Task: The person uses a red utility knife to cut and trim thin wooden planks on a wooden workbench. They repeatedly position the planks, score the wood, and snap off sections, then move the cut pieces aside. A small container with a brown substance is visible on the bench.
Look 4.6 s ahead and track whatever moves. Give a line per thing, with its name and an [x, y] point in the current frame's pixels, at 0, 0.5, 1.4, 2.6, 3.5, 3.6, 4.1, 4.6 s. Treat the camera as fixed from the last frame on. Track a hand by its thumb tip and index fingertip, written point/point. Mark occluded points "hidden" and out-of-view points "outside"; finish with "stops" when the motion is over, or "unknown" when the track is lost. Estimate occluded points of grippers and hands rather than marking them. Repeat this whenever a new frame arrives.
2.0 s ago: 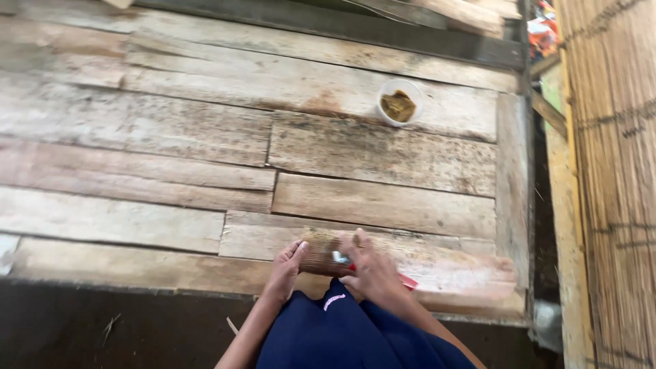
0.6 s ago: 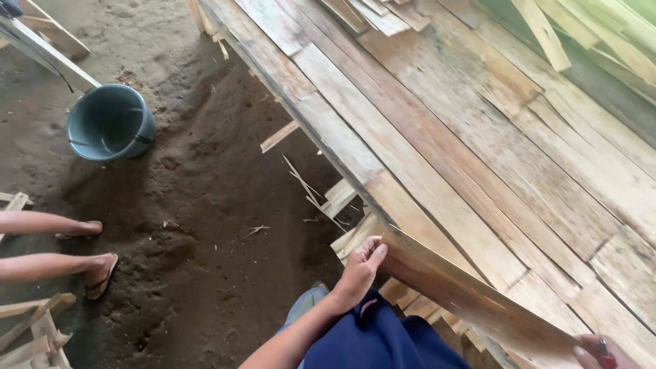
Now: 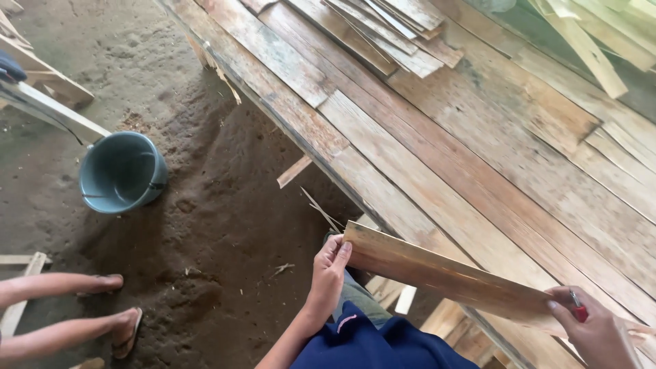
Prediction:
red utility knife: [578, 307] [479, 155] [397, 32] outside outside [419, 4] [437, 96] [411, 168]
long thin wooden plank: [456, 281] [407, 163] [411, 46] [402, 51] [357, 55] [350, 61] [316, 65] [397, 100]
stack of thin wood offcuts: [381, 29] [381, 29] [381, 29] [367, 18] [355, 17] [349, 22] [314, 24] [385, 47]
left hand: [348, 242]/[359, 241] [301, 95]/[309, 95] outside [353, 5]/[357, 15] [336, 6]/[340, 14] [324, 12]/[328, 20] outside/[289, 6] [352, 33]/[353, 35]
right hand: [550, 304]/[545, 299] [463, 154]/[465, 139] [386, 19]/[392, 14] outside outside outside/[425, 5] [435, 89]/[434, 101] [425, 154]/[427, 162]

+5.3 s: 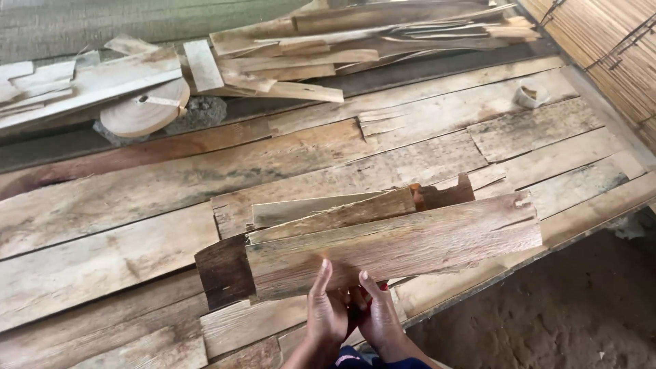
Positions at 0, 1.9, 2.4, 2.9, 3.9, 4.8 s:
red utility knife: [382, 287] [440, 68] [477, 189] [484, 232] [271, 253] [272, 182]
long thin wooden plank: [395, 246] [438, 10] [438, 10] [438, 10] hidden hidden
stack of thin wood offcuts: [333, 217] [415, 31] stops
right hand: [362, 271]/[368, 301] [443, 46]/[443, 51] [457, 179]/[453, 179] [466, 220]/[461, 219] [264, 253]/[261, 245] [207, 149]/[212, 144]

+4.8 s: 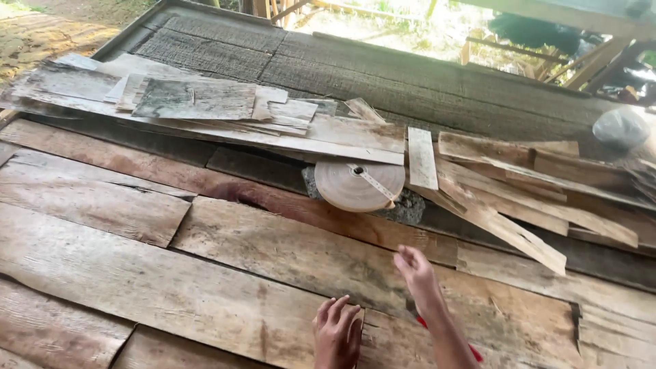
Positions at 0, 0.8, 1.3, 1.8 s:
large roll of brown tape: [359, 179] [367, 172] [388, 292] outside
left hand: [359, 319]/[358, 308] [353, 310]/[355, 301] [347, 304]/[366, 298] outside
right hand: [396, 257]/[399, 247] [382, 182]/[385, 187] unknown

